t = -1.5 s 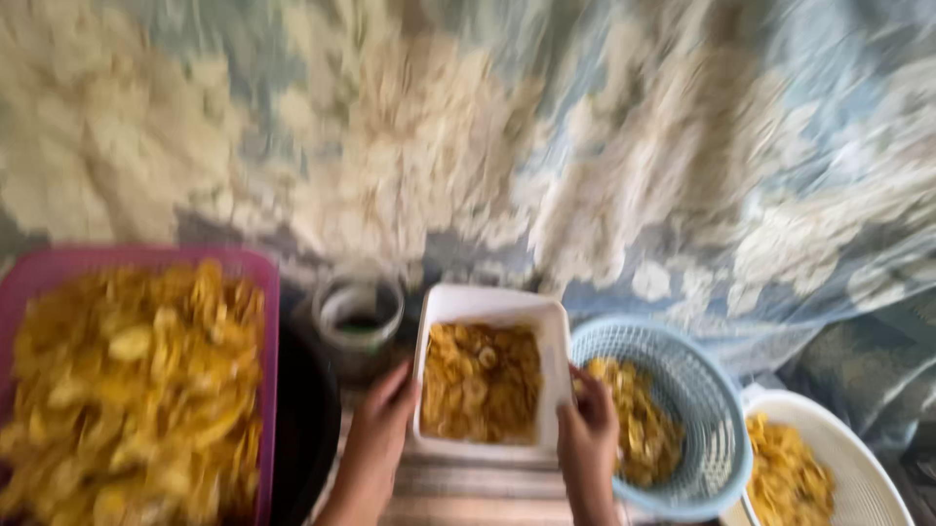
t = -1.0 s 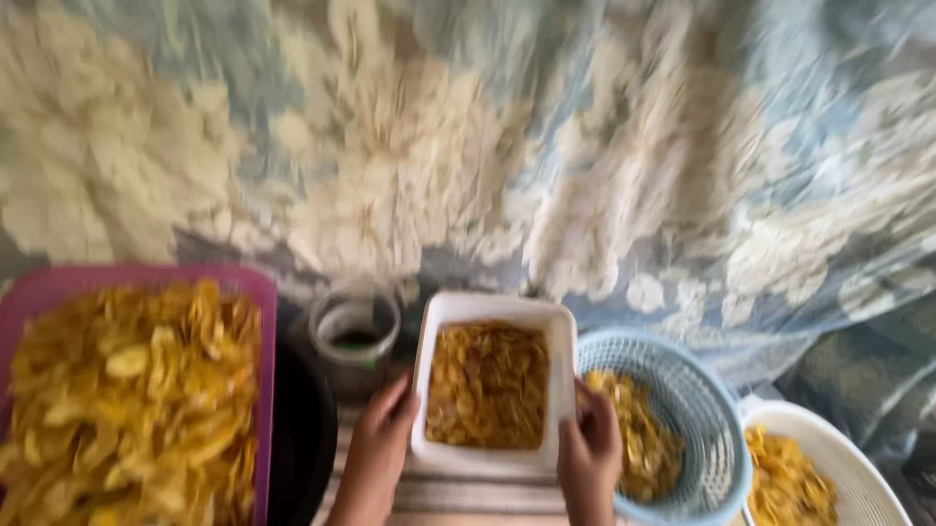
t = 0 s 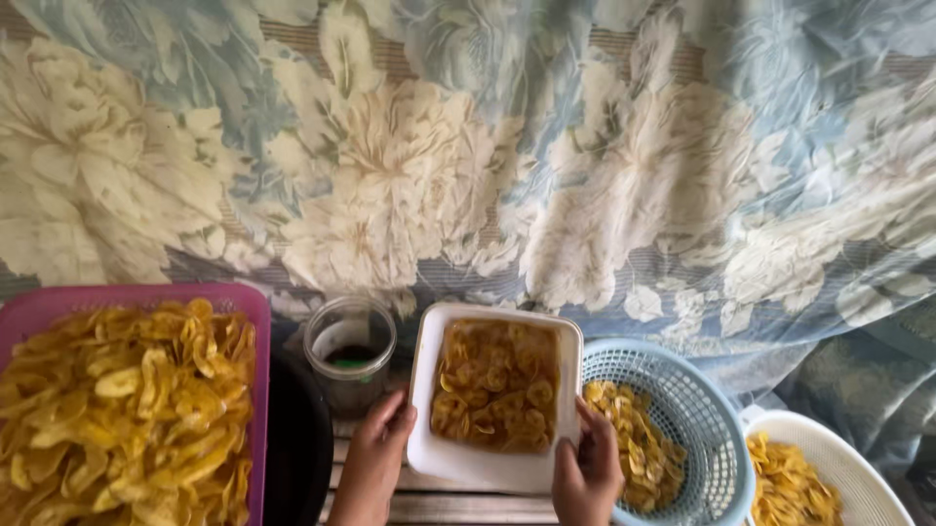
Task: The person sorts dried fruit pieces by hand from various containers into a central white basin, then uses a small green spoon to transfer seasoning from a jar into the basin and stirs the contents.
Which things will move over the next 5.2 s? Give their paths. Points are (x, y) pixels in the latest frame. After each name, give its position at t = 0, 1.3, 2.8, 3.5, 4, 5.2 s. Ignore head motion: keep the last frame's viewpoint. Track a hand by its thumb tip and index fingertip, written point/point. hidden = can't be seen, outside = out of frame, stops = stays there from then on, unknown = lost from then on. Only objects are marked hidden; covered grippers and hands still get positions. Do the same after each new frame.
left hand: (413, 394)/(410, 384) (405, 420)/(411, 401) (410, 391)/(412, 374) (412, 421)/(415, 405) (410, 399)/(414, 388) (407, 387)/(407, 370)
right hand: (562, 418)/(574, 379) (551, 445)/(559, 409) (556, 424)/(562, 384) (559, 439)/(565, 403) (556, 427)/(561, 393) (554, 410)/(560, 374)

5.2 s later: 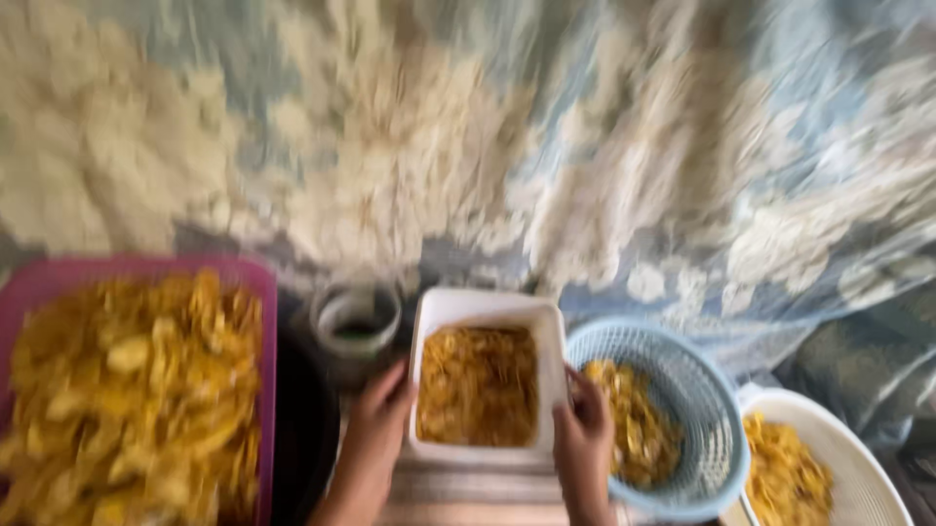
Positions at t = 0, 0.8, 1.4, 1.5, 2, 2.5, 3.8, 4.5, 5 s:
left hand: (414, 377)/(414, 360) (411, 381)/(407, 363) (414, 394)/(418, 379) (415, 372)/(412, 354) (411, 364)/(411, 349) (414, 370)/(416, 350) (415, 390)/(414, 375) (419, 387)/(422, 369) (416, 398)/(418, 380)
right hand: (557, 395)/(562, 360) (553, 401)/(558, 360) (554, 407)/(557, 372) (557, 389)/(565, 354) (555, 388)/(563, 350) (553, 395)/(561, 357) (555, 417)/(561, 381) (558, 411)/(567, 372) (555, 422)/(563, 384)

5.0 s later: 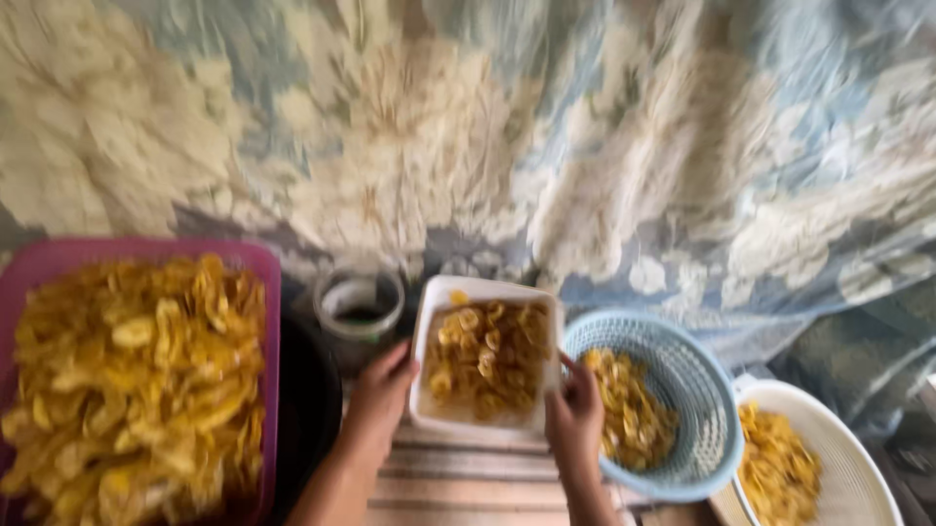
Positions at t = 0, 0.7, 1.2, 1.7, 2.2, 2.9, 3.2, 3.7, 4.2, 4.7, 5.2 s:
left hand: (418, 374)/(419, 357) (418, 349)/(419, 329) (423, 356)/(425, 338) (422, 363)/(421, 345) (426, 360)/(427, 347) (424, 350)/(423, 330) (423, 359)/(423, 344) (423, 358)/(426, 348) (422, 357)/(425, 345) (422, 361)/(428, 350) (423, 369)/(423, 356)
right hand: (556, 404)/(566, 367) (555, 382)/(563, 345) (559, 390)/(570, 350) (563, 396)/(574, 356) (566, 401)/(578, 365) (562, 384)/(573, 345) (560, 390)/(571, 356) (558, 387)/(568, 350) (558, 395)/(567, 357) (558, 389)/(569, 352) (559, 398)/(569, 360)

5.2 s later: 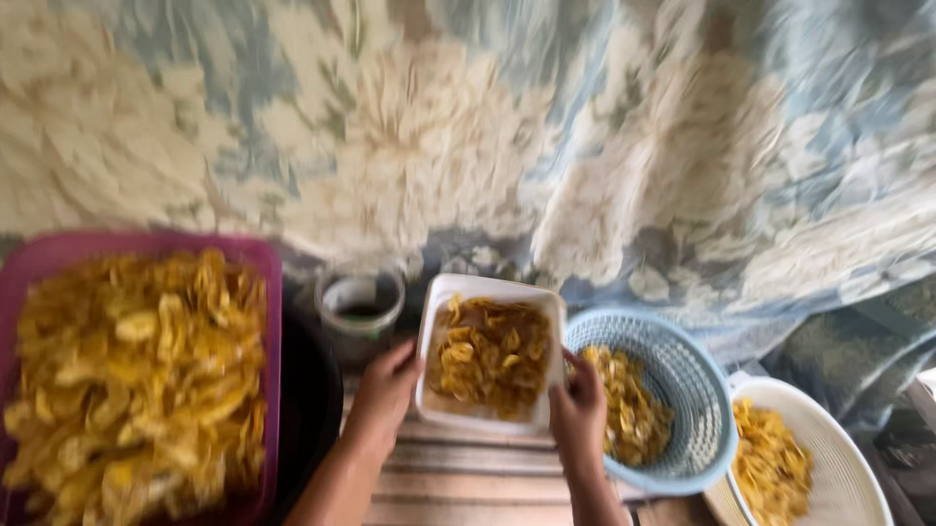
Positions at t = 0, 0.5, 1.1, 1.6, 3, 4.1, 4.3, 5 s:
left hand: (421, 375)/(421, 360) (422, 365)/(427, 349) (424, 344)/(424, 326) (416, 350)/(415, 334) (416, 367)/(423, 354) (415, 352)/(413, 335) (417, 361)/(417, 348) (414, 359)/(422, 349)
right hand: (559, 407)/(569, 368) (557, 403)/(568, 363) (563, 373)/(576, 335) (555, 374)/(565, 338) (554, 393)/(558, 358) (554, 381)/(568, 344) (555, 392)/(565, 356) (552, 388)/(558, 353)

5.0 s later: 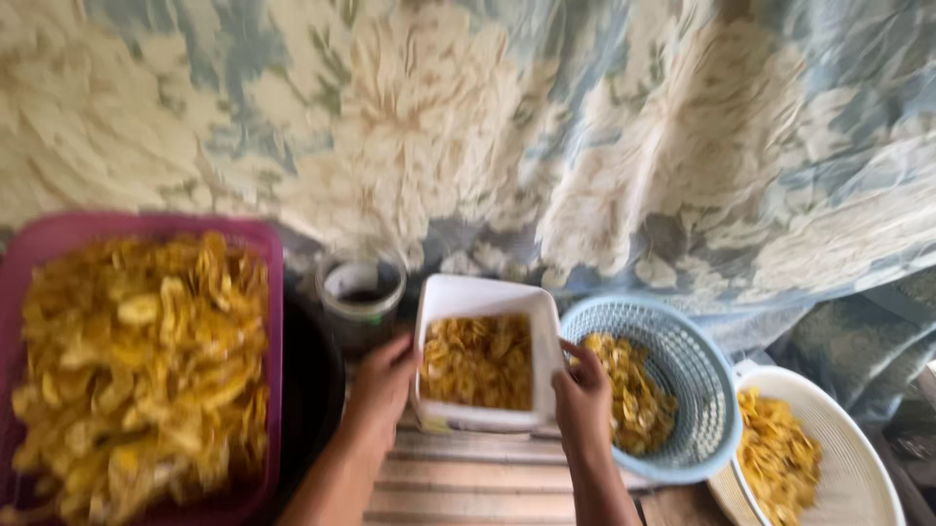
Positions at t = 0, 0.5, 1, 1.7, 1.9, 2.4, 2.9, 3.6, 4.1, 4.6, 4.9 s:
white square basin of banana chips: (487, 354) (486, 354) (492, 356) (483, 358) (483, 342) (488, 348) (484, 338) (486, 343) (492, 341) (489, 333) (483, 340)

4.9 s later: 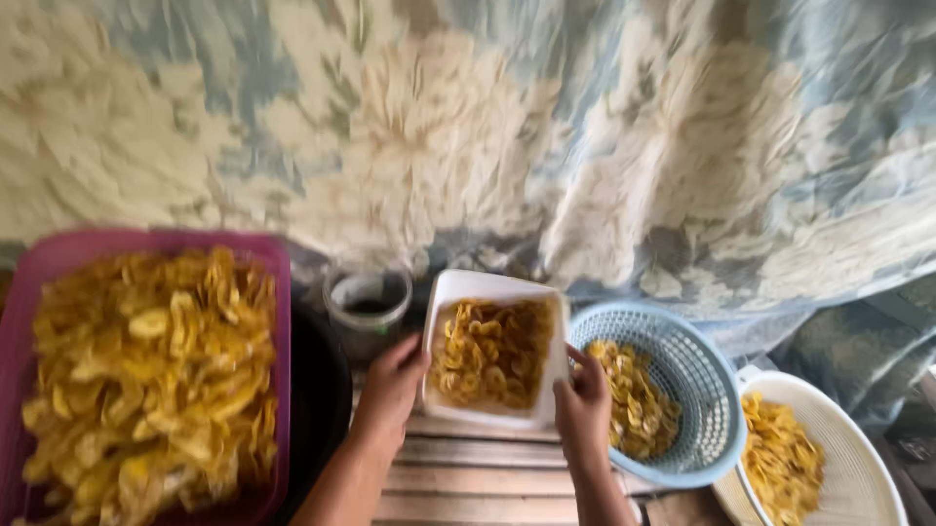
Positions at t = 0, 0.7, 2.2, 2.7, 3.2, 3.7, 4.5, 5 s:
white square basin of banana chips: (496, 348) (504, 346) (490, 349) (493, 356) (494, 356) (489, 350) (497, 371) (501, 363)

